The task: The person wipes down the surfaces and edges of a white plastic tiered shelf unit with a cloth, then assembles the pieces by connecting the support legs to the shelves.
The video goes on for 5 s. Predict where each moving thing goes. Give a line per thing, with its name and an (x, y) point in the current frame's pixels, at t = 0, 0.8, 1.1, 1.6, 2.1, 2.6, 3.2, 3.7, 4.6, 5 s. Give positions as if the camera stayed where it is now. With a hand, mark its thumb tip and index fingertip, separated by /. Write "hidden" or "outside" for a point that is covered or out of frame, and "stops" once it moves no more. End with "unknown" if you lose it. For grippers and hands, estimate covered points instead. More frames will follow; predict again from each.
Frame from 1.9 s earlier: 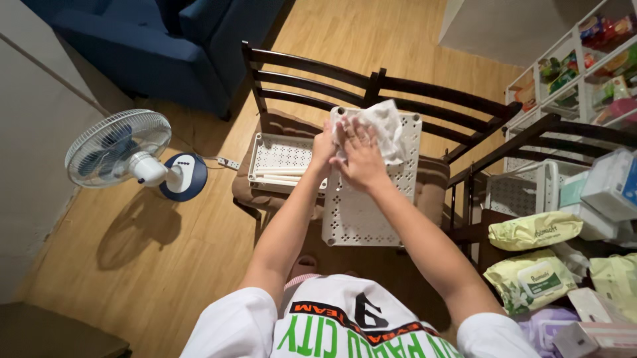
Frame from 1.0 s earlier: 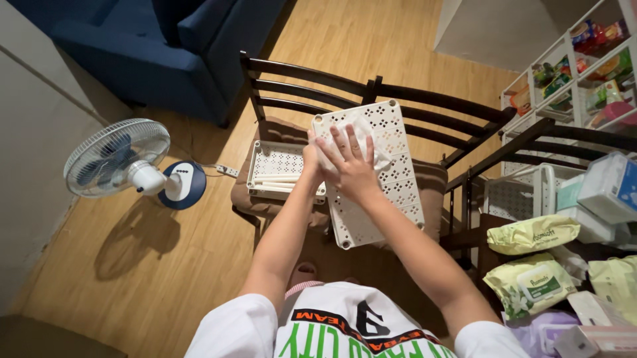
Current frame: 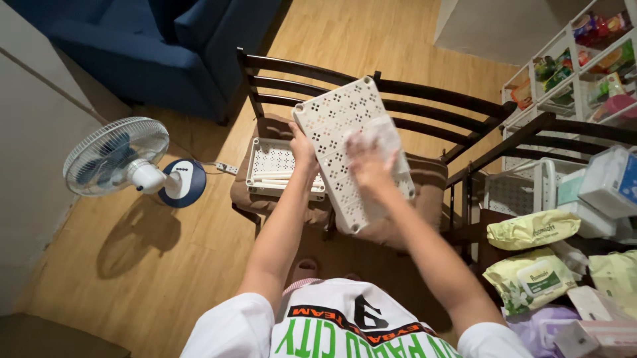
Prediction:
white perforated plastic shelf tray: (353, 152) (349, 151) (352, 159) (357, 157) (346, 148) (346, 137) (339, 133) (349, 124) (314, 105) (335, 118)
white cleaning cloth: (376, 144) (395, 119) (388, 141) (362, 145) (363, 153) (360, 148) (374, 124) (400, 118) (344, 155) (342, 160)
left hand: (291, 124)/(315, 124) (298, 138)/(322, 145) (310, 140)/(327, 139) (314, 140)/(328, 138) (300, 136)/(313, 133) (303, 132)/(315, 128) (294, 129)/(311, 124) (316, 147)/(320, 134) (315, 131)/(307, 130) (318, 134)/(315, 127)
right hand: (349, 155)/(351, 132) (387, 123)/(390, 118) (358, 144)/(358, 135) (342, 147)/(341, 130) (338, 166)/(332, 153) (344, 179)/(334, 173) (361, 137)/(371, 108) (398, 127)/(396, 118) (330, 182)/(330, 173) (338, 178)/(334, 173)

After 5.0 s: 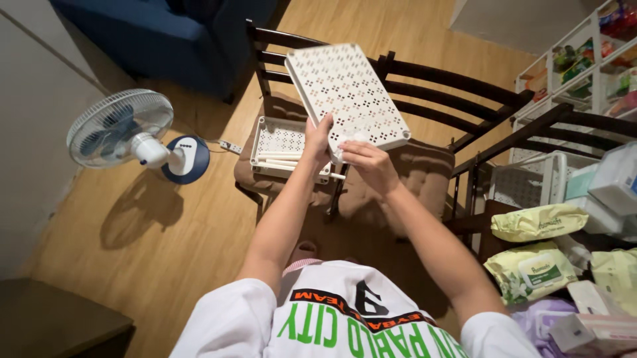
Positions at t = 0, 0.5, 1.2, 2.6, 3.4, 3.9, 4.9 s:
white perforated plastic shelf tray: (347, 99) (353, 101) (348, 99) (338, 63) (332, 63) (340, 69) (384, 141)
white cleaning cloth: (352, 141) (352, 141) (352, 139) (371, 142) (360, 158) (364, 170) (340, 131)
left hand: (329, 115)/(326, 108) (329, 116)/(332, 110) (327, 116)/(327, 109) (319, 116)/(324, 113) (319, 119)/(323, 114) (323, 117)/(332, 113) (343, 147)/(346, 127)
right hand: (347, 159)/(343, 154) (343, 158)/(342, 149) (347, 159)/(346, 150) (371, 138)/(391, 124) (367, 143)/(372, 133) (363, 152)/(364, 141) (350, 125)/(348, 110)

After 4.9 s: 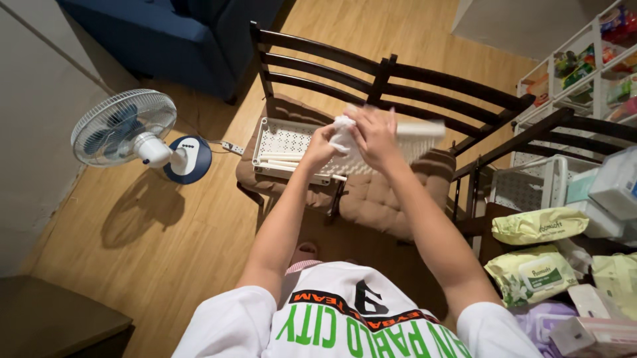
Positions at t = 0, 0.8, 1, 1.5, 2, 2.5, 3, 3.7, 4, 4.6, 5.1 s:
white perforated plastic shelf tray: (386, 144) (386, 134) (381, 145) (379, 145) (379, 149) (373, 140) (349, 146) (400, 154) (368, 149) (348, 165) (349, 162)
white cleaning cloth: (343, 132) (368, 125) (337, 139) (330, 143) (338, 140) (360, 135) (392, 137) (353, 145) (390, 143) (385, 140) (370, 145)
left hand: (346, 149)/(349, 130) (321, 116)/(331, 135) (327, 119)/(340, 134) (329, 122)/(334, 136) (320, 120)/(323, 139) (319, 118)/(317, 139) (309, 118)/(312, 123) (350, 135)/(346, 138) (321, 134)/(318, 137) (350, 144)/(350, 148) (360, 143)/(355, 147)
right hand: (353, 127)/(352, 112) (355, 122)/(354, 113) (337, 126)/(338, 127) (331, 119)/(331, 116) (343, 117)/(339, 121) (368, 114)/(365, 120) (401, 117)/(400, 120) (360, 121)/(363, 127) (399, 121)/(403, 131) (385, 117)/(383, 121) (377, 122)/(378, 138)

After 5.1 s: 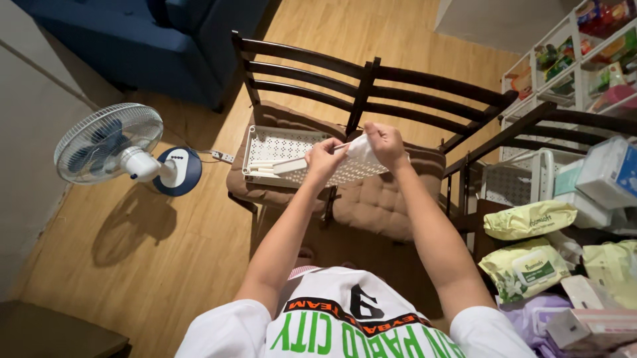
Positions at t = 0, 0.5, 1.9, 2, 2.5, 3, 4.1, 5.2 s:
white perforated plastic shelf tray: (340, 166) (348, 169) (351, 152) (338, 146) (342, 144) (348, 144) (362, 153) (377, 150)
white cleaning cloth: (360, 148) (354, 147) (326, 152) (351, 141) (369, 121) (361, 127) (371, 121) (328, 123)
left hand: (350, 147)/(346, 151) (341, 145)/(338, 156) (311, 123)/(314, 134) (298, 123)/(301, 134) (306, 122)/(307, 136) (313, 127)/(316, 137) (329, 119)/(332, 140) (311, 126)/(323, 130)
right hand: (366, 125)/(368, 141) (366, 123)/(365, 136) (332, 129)/(336, 137) (351, 119)/(355, 131) (379, 98)/(378, 109) (372, 105)/(371, 114) (421, 89)/(396, 96) (337, 135)/(337, 129)

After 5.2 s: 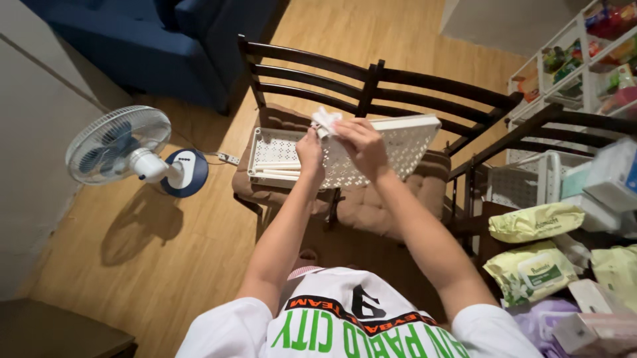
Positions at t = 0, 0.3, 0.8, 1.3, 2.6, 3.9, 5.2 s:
white perforated plastic shelf tray: (376, 149) (368, 157) (370, 141) (363, 141) (327, 156) (348, 162) (332, 154)
white cleaning cloth: (326, 122) (326, 129) (321, 118) (317, 122) (374, 122) hidden (366, 107)
left hand: (311, 126)/(322, 130) (309, 129)/(318, 136) (307, 121)/(317, 125) (304, 125)/(314, 132) (255, 151)/(262, 149) (328, 130)/(335, 125) (290, 128)/(306, 133)
right hand: (336, 134)/(336, 129) (334, 145)/(332, 136) (330, 142)/(329, 124) (324, 150)/(324, 127) (375, 100)/(378, 111) (332, 136)/(321, 129) (367, 118)/(366, 103)

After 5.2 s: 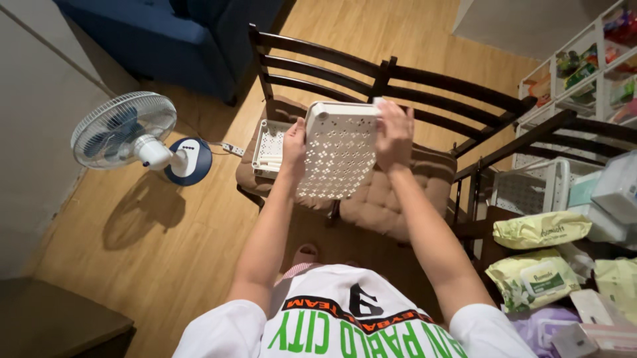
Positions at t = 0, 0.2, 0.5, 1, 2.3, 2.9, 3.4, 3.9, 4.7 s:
white perforated plastic shelf tray: (340, 149) (355, 142) (364, 135) (346, 124) (360, 146) (381, 153) (380, 155) (378, 159) (382, 165)
white cleaning cloth: (379, 103) (403, 95) (373, 108) (394, 109) (340, 131) (351, 106) (350, 106) (345, 110) (366, 98)
left hand: (300, 121)/(315, 127) (319, 118)/(335, 127) (313, 119)/(331, 118) (294, 124)/(315, 117) (317, 132)/(327, 122) (339, 164)/(340, 123) (337, 168)/(341, 126) (335, 169)/(335, 130) (340, 170)/(342, 133)
right hand: (380, 115)/(379, 99) (382, 112)/(400, 93) (363, 121)/(380, 98) (380, 117)/(393, 93) (338, 151)/(335, 130) (350, 118)/(347, 90) (356, 119)/(348, 100) (353, 124)/(343, 102) (368, 109)/(365, 92)

